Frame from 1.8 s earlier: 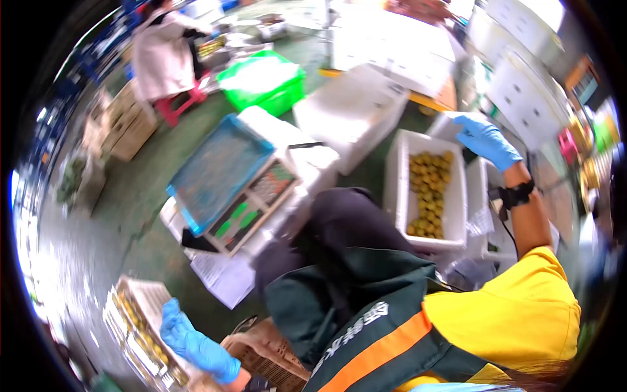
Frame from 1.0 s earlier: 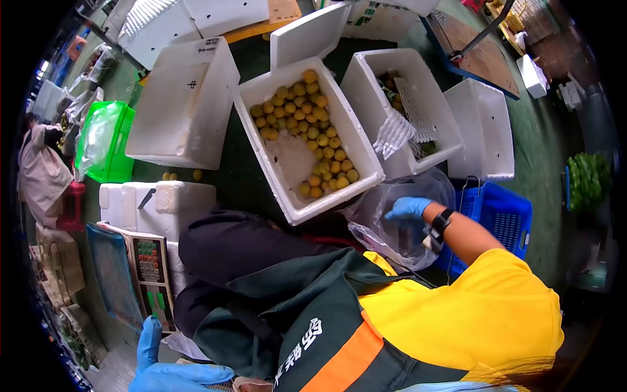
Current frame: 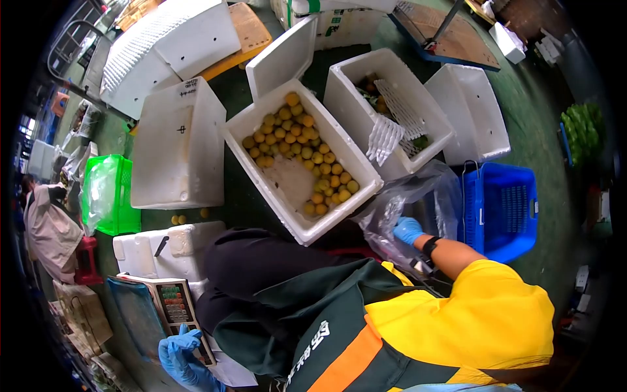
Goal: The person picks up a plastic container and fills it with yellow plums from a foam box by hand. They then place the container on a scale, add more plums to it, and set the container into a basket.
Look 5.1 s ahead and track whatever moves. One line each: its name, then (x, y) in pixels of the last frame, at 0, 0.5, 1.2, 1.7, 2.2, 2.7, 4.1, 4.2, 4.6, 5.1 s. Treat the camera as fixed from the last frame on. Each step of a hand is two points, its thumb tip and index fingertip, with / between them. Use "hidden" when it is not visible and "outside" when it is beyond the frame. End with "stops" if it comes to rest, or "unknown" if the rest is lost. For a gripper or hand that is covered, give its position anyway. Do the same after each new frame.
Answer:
clear plastic clamshell container: (394, 218) (427, 198) (251, 187) (165, 218) (173, 220) (161, 200) (140, 286) (142, 285) (161, 286) (185, 259)
stack of clear plastic containers: (409, 214) (447, 234) (307, 204) (361, 157) (330, 149) (417, 204) (404, 189) stops
pair of yellow plums: hidden hidden hidden hidden hidden hidden hidden hidden (268, 199) (186, 237)
left hand: (170, 343)/(186, 341) (175, 339)/(184, 320) (213, 246)/(212, 232) (187, 288)/(166, 256) (177, 284)/(150, 266) (167, 261)/(149, 252) (167, 321)/(147, 311) (171, 326)/(152, 308) (173, 330)/(161, 310) (190, 300)/(163, 285)
right hand: (392, 227)/(393, 225) (439, 173)/(430, 172) (353, 224)/(341, 222) (412, 163)/(414, 161) (352, 117)/(347, 108) (456, 135)/(447, 119) (257, 190)/(255, 177) (262, 201)/(257, 186) (264, 205)/(265, 194) (200, 246)/(180, 228)

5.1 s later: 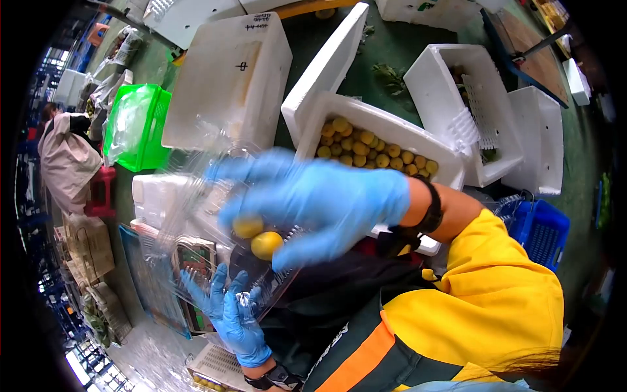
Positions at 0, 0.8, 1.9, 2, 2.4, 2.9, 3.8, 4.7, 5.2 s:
clear plastic clamshell container: (230, 240) (224, 241) (242, 255) (243, 254) (246, 247) (247, 242) (239, 263) (261, 264) (264, 260)
handful of yellow plums: hidden hidden hidden hidden hidden (310, 185) (251, 294) hidden hidden
yellow-green plum: hidden hidden hidden hidden hidden hidden (242, 309) (407, 82) hidden
left hand: (230, 295)/(195, 270) (225, 296)/(200, 274) (228, 312)/(201, 288) (232, 311)/(201, 288) (222, 304)/(204, 282) (226, 304)/(200, 280) (241, 319)/(207, 293) (247, 324)/(217, 292) (246, 316)/(216, 289)
right hand: (279, 253)/(249, 221) (354, 192)/(342, 176) (311, 117)/(303, 111) (331, 148)/(329, 145) (326, 193)/(309, 173) (311, 194)/(305, 181) (300, 328)/(236, 290) (423, 82)/(408, 76) (329, 159)/(319, 140)

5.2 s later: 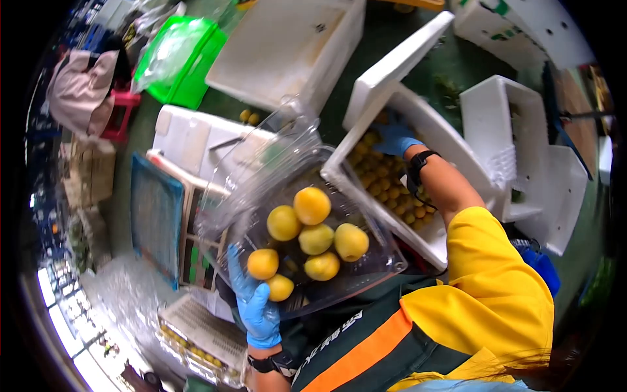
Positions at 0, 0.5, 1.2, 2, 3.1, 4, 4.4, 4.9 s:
clear plastic clamshell container: (302, 230) (301, 226) (306, 232) (294, 230) (290, 238) (296, 230) (298, 225) (295, 232)
handful of yellow plums: hidden hidden (446, 168) (344, 190) (299, 264) (253, 261) (253, 262) (252, 267)
handful of yellow plums: hidden hidden hidden hidden hidden hidden (380, 147) (432, 173)
right hand: (376, 147)/(371, 125) (383, 146)/(367, 130) (468, 199)/(442, 114) (385, 212)/(328, 149) (319, 282)/(282, 226) (375, 153)/(364, 134) (376, 155)/(372, 139) (461, 146)/(400, 152)

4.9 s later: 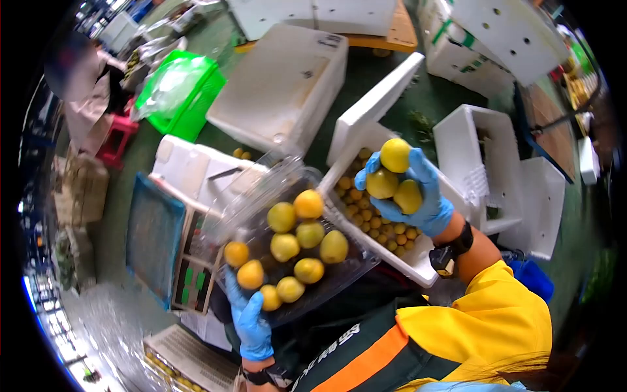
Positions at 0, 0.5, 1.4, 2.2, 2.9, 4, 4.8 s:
clear plastic clamshell container: (289, 243) (272, 247) (292, 243) (289, 240) (269, 257) (271, 261) (279, 253)
handful of yellow plums: (395, 178) (302, 225) (287, 236) (290, 234) hidden hidden hidden
handful of yellow plums: hidden hidden hidden (387, 171) (249, 285) (266, 272) (287, 312)
left hand: (260, 296)/(234, 263) (259, 297)/(233, 262) (259, 292)/(237, 259) (260, 293)/(236, 258) (268, 308)/(235, 271) stops
right hand: (414, 155)/(371, 166) (301, 192)/(266, 189) (366, 167)/(361, 156) (400, 155)/(375, 157) (284, 302)/(250, 294) (265, 264)/(240, 251) (297, 316)/(268, 313)

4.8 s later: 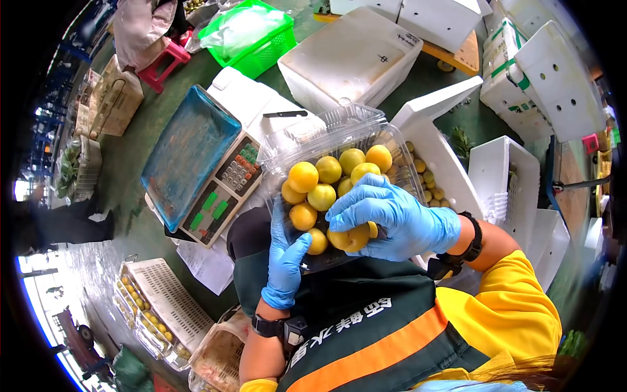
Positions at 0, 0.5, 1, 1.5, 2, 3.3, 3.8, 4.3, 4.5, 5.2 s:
clear plastic clamshell container: (338, 188) (340, 183) (340, 182) (340, 183) (333, 200) (342, 197) (322, 200) (325, 192) (326, 208) (319, 197)
handful of yellow plums: (349, 235) (363, 230) (381, 209) (397, 213) (330, 248) (345, 241) hidden hidden hidden hidden
handful of yellow plums: hidden hidden hidden hidden hidden (463, 173) (369, 161) (350, 211) (351, 227) hidden
left hand: (310, 236)/(286, 194) (313, 233)/(288, 195) (316, 230)/(290, 190) (315, 234)/(292, 194) (306, 232)/(272, 202) (311, 229)/(279, 197) (299, 241)/(273, 207) (299, 240)/(291, 207) (282, 264)/(280, 222) (284, 249)/(283, 216)
right hand: (351, 247)/(337, 227) (367, 252)/(353, 215) (392, 233)/(364, 196) (400, 232)/(381, 210) (418, 143)/(417, 137) (464, 173)/(453, 147) (363, 180)/(350, 148) (356, 236)/(337, 212) (456, 108)/(451, 97) (382, 207)/(374, 198)

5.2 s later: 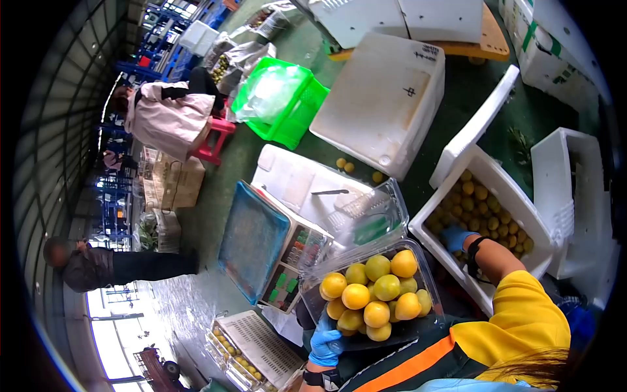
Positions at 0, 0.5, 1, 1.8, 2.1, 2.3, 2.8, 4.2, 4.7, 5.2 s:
clear plastic clamshell container: (367, 279) (367, 282) (370, 288) (371, 290) (371, 291) (370, 290) (371, 289) (246, 236) stops
handful of yellow plums: hidden hidden (468, 245) (420, 296) (400, 302) (416, 268) hidden hidden hidden hidden
left hand: (336, 332)/(338, 299) (340, 334)/(338, 297) (340, 338)/(339, 300) (339, 344)/(337, 303) (339, 344)/(338, 301) (339, 344)/(338, 300) (339, 342)/(341, 297) (240, 278)/(234, 265) (229, 309)/(224, 302) (201, 247)/(203, 245)
right hand: (448, 247)/(440, 238) (463, 260)/(459, 254) (464, 255)/(462, 240) (415, 307)/(400, 264) (396, 314)/(389, 277) (408, 276)/(396, 253) (348, 320)/(316, 307) (244, 222)/(241, 206) (460, 238)/(459, 223) (476, 227)/(469, 218)

